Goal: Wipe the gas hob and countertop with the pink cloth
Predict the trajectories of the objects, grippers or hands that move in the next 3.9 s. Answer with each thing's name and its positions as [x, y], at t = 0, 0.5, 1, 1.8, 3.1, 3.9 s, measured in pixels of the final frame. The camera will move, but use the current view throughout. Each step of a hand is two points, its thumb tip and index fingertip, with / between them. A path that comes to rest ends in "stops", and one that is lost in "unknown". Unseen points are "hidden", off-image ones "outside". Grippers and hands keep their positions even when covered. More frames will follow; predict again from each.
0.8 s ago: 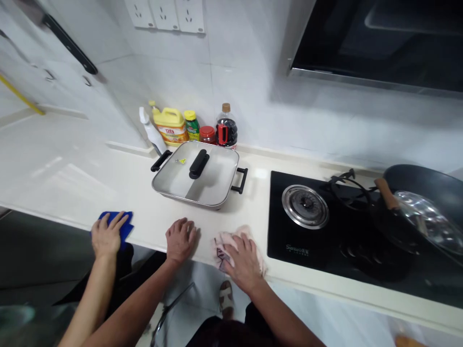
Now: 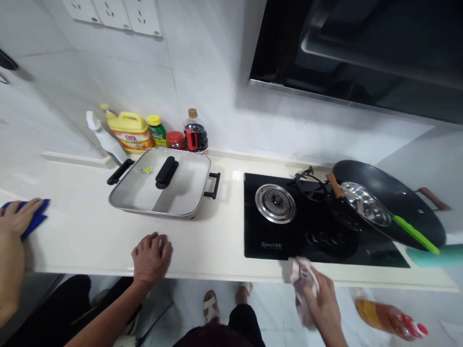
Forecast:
pink cloth: [304, 286] [264, 245] [230, 273] [272, 245] [248, 234] [246, 183]
right hand: [305, 284]/[307, 269] [255, 245]/[258, 234] [232, 272]/[227, 256] [257, 246]/[265, 233] [243, 234]/[243, 222] [242, 180]/[243, 174]

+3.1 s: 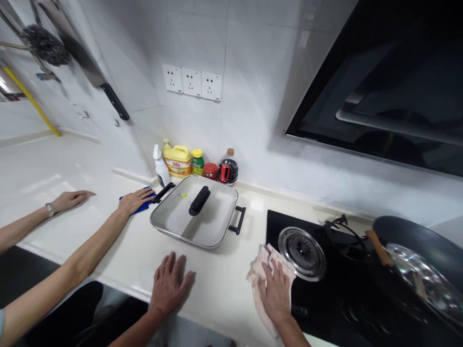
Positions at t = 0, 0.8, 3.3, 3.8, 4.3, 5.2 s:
pink cloth: [269, 281] [270, 219] [248, 200] [233, 242] [259, 210] [218, 290]
left hand: [188, 273]/[182, 258] [186, 272]/[178, 260] [184, 281]/[178, 266] [186, 278]/[180, 263] [188, 275]/[180, 262] [185, 269]/[183, 257]
right hand: [263, 279]/[264, 264] [266, 215]/[268, 208] [241, 202]/[242, 196] [221, 258]/[220, 239] [250, 210]/[253, 202] [205, 300]/[210, 274]

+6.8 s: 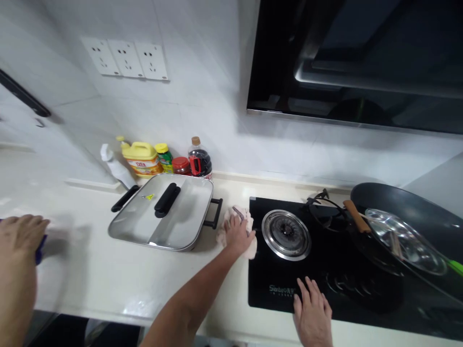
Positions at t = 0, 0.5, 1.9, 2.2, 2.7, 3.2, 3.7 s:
pink cloth: [238, 231] [223, 288] [144, 300] [170, 305] [256, 327] [142, 299] [232, 311]
left hand: [254, 231]/[247, 221] [237, 297]/[235, 278] [123, 327]/[146, 289] [155, 325]/[173, 297] [253, 338]/[263, 320] [121, 326]/[143, 284] [228, 338]/[235, 299]

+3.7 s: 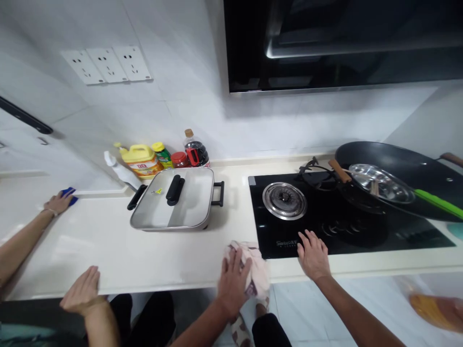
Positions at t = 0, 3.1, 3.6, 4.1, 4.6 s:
pink cloth: [249, 270] [282, 238] [278, 240] [308, 215] [314, 205]
left hand: [249, 289]/[250, 261] [251, 253]/[250, 245] [216, 253]/[214, 244] stops
right hand: [300, 245]/[299, 234] [310, 247]/[304, 232] [269, 261]/[263, 243] [302, 212]/[302, 206] [302, 201]/[307, 195]

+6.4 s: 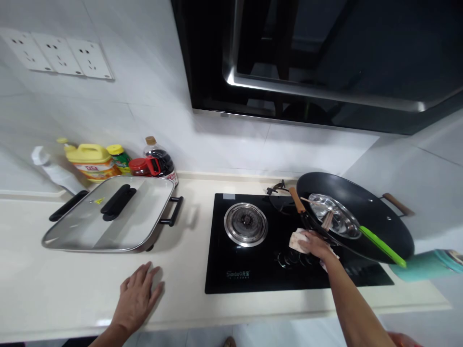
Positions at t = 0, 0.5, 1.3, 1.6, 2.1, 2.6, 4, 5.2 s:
pink cloth: [307, 243] [276, 239] [258, 209] [237, 204] [218, 254] [230, 281] [220, 232] [271, 227]
right hand: [300, 242]/[299, 235] [265, 243]/[261, 231] [254, 202]/[258, 202] [227, 203]/[230, 197] [206, 259]/[205, 244] [225, 268]/[221, 256] [228, 243]/[216, 245] [262, 221]/[266, 219]

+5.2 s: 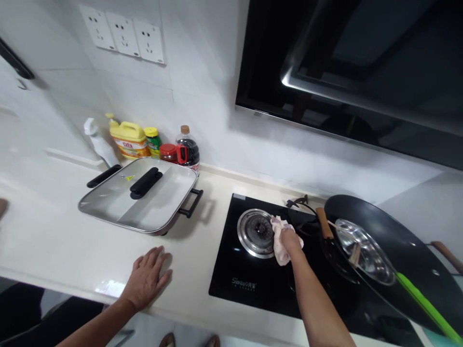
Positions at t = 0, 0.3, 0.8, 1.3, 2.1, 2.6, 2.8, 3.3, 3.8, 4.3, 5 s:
pink cloth: [284, 240] [280, 251] [277, 262] [243, 261] [231, 224] [244, 210] [253, 206] [284, 240] [272, 268] [269, 269] [224, 290]
right hand: [276, 232]/[280, 230] [283, 239]/[282, 244] [266, 256]/[274, 245] [231, 258]/[237, 242] [240, 231]/[226, 220] [246, 215]/[247, 203] [254, 210]/[260, 202] [276, 227]/[281, 228] [273, 250]/[274, 257] [257, 261]/[273, 262] [228, 289]/[226, 278]

